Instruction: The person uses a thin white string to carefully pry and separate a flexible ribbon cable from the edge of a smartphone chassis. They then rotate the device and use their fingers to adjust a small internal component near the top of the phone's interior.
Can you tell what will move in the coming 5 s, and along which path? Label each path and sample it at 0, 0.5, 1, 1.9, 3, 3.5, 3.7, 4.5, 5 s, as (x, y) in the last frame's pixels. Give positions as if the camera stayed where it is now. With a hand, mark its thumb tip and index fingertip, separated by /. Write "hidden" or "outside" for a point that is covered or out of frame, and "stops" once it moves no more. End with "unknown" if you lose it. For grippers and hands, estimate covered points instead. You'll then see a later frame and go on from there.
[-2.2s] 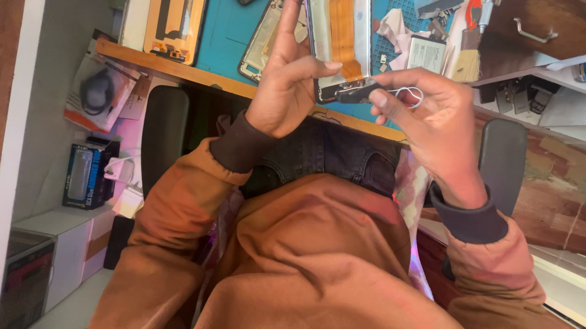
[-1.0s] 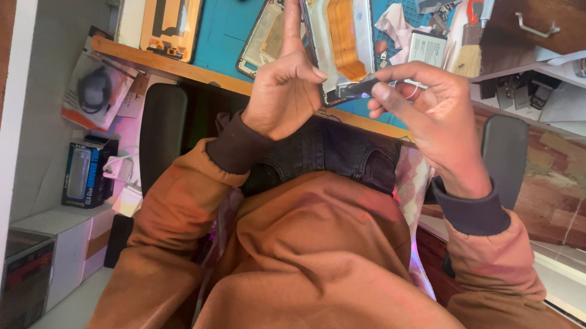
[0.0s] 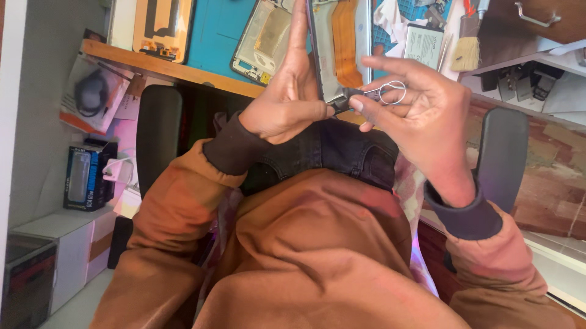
smartphone chassis with orange ribbon cable: (342, 38) (338, 40) (337, 38) (338, 37) (346, 39) (349, 34) (342, 31) (349, 39) (385, 31)
thin white wire: (388, 91) (389, 76) (384, 70) (383, 68) (387, 68) (390, 76) (391, 69) (383, 59) (418, 72)
small black phone component with foil flap: (346, 101) (352, 93) (352, 91) (354, 91) (358, 94) (351, 90) (345, 98) (345, 105) (369, 94)
left hand: (329, 112)/outside (324, 106)/outside (329, 106)/outside (334, 98)/outside (336, 97)/outside (336, 94)/(344, 67) (331, 91)/(337, 94) (325, 93)/(332, 49) (344, 100)/(339, 52)
right hand: (361, 102)/(368, 63) (401, 79)/(394, 61) (373, 94)/(374, 75) (378, 85)/(371, 78) (380, 74)/(377, 64) (415, 61)/(413, 56) (421, 50)/(422, 46) (362, 95)/(363, 68) (385, 82)/(391, 75)

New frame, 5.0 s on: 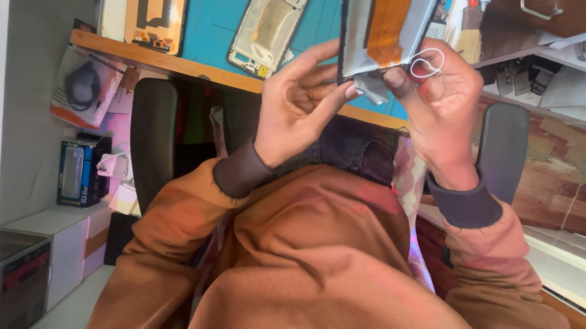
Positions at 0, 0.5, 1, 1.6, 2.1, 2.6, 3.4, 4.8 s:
smartphone chassis with orange ribbon cable: (388, 20) (382, 24) (375, 22) (382, 33) (387, 35) (385, 35) (389, 33) (379, 35)
thin white wire: (422, 63) (415, 68) (408, 69) (408, 80) stops
small black phone component with foil flap: (371, 86) (360, 82) (359, 81) (359, 87) (367, 94) (365, 94) (363, 97) (361, 91)
left hand: (346, 93)/(340, 42) (339, 82)/(336, 25) (341, 82)/(336, 30) (356, 104)/(344, 36) (349, 98)/(342, 46) (344, 103)/(341, 49) (347, 101)/(337, 44) (343, 95)/(341, 57)
right hand: (388, 73)/(394, 67) (400, 86)/(390, 75) (385, 84)/(382, 77) (378, 89)/(380, 86) (374, 94)/(374, 77) (368, 100)/(371, 78) (366, 99)/(381, 68) (387, 92)/(395, 56)

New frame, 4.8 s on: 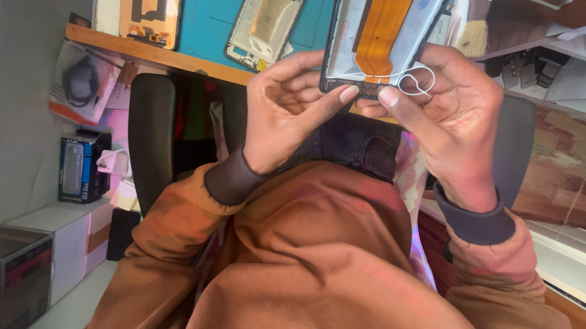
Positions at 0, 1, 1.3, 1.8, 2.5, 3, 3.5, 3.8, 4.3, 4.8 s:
smartphone chassis with orange ribbon cable: (382, 31) (359, 32) (361, 33) (360, 34) (371, 35) (356, 34) (362, 35) (357, 33) (378, 34) (376, 36)
thin white wire: (411, 80) (393, 71) (388, 77) (387, 80) (392, 85) (387, 77) (393, 67) (391, 65) (352, 86) (353, 90)
small black phone component with foil flap: (363, 90) (361, 91) (359, 94) (352, 96) (351, 98) (352, 93) (357, 94) (356, 92) (355, 101) (348, 108)
left hand: (344, 93)/(342, 54) (345, 92)/(345, 62) (348, 92)/(343, 64) (350, 99)/(333, 57) (354, 102)/(337, 60) (347, 97)/(332, 48) (342, 92)/(336, 40) (337, 90)/(325, 33) (347, 105)/(342, 39) (332, 98)/(340, 45)
right hand: (390, 91)/(398, 53) (380, 94)/(372, 55) (372, 91)/(368, 58) (372, 93)/(368, 64) (371, 96)/(379, 73) (373, 94)/(369, 53) (377, 95)/(372, 59) (382, 95)/(374, 57) (373, 92)/(361, 73) (368, 94)/(366, 83)

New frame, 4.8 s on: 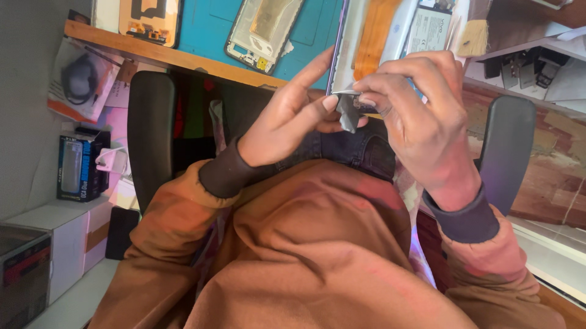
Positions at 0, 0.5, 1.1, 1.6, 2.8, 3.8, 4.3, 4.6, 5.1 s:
smartphone chassis with orange ribbon cable: (376, 37) (389, 37) (380, 45) (376, 46) (378, 46) (375, 44) (377, 46) (374, 46) (371, 49)
thin white wire: (353, 91) (347, 97) (345, 104) (341, 102) (335, 101) (340, 100) (338, 103) (340, 103) (342, 107)
small black phone component with foil flap: (348, 109) (348, 116) (343, 117) (343, 116) (337, 119) (338, 116) (336, 118) (338, 118) (344, 118)
left hand: (332, 99)/(340, 44) (334, 103)/(343, 43) (334, 107)/(334, 54) (335, 110)/(334, 43) (321, 106)/(325, 51) (320, 99)/(323, 47) (323, 100)/(324, 42) (325, 103)/(322, 47) (331, 106)/(326, 47)
right hand: (368, 96)/(366, 85) (366, 101)/(367, 93) (362, 107)/(362, 99) (369, 104)/(363, 99) (362, 119)/(343, 100) (366, 116)/(354, 100) (364, 118)/(349, 105) (369, 120)/(352, 102) (378, 118)/(357, 103)

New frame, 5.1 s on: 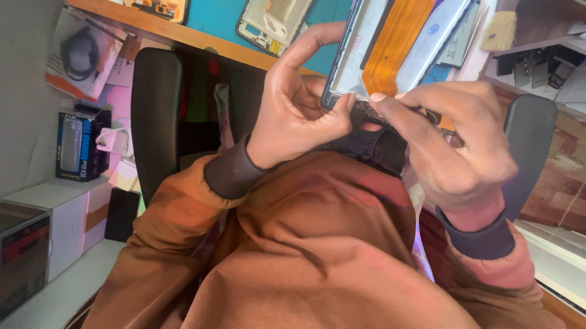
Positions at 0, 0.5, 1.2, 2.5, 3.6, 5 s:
smartphone chassis with orange ribbon cable: (401, 38) (395, 40) (382, 36) (371, 38) (375, 40) (388, 47)
thin white wire: (363, 100) (368, 103) (368, 110) (366, 105) (369, 100) (376, 111)
left hand: (350, 99)/(350, 34) (356, 96)/(334, 9) (348, 102)/(332, 30) (356, 98)/(332, 22) (355, 94)/(337, 21) (361, 115)/(349, 28)
right hand: (400, 114)/(381, 97) (410, 118)/(391, 99) (391, 130)/(372, 122) (384, 116)/(386, 104) (390, 113)/(390, 104) (398, 128)/(405, 110)

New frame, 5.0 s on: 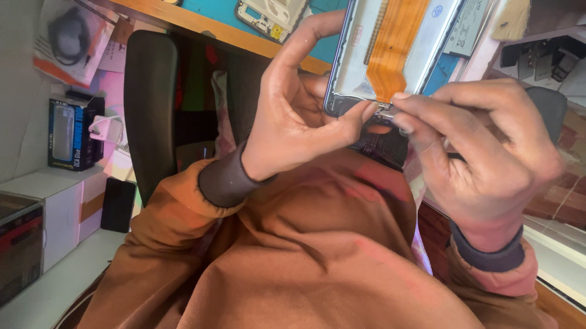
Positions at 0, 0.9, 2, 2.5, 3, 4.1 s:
smartphone chassis with orange ribbon cable: (396, 37) (406, 38) stops
left hand: (366, 108)/(355, 16) (328, 100)/(341, 22) (336, 100)/(343, 24) (338, 99)/(343, 22) (342, 95)/(345, 13) (345, 97)/(349, 19)
right hand: (404, 123)/(412, 104) (404, 126)/(418, 110) (408, 128)/(417, 110) (411, 121)/(412, 111) (423, 118)/(414, 112) (371, 121)/(359, 119)

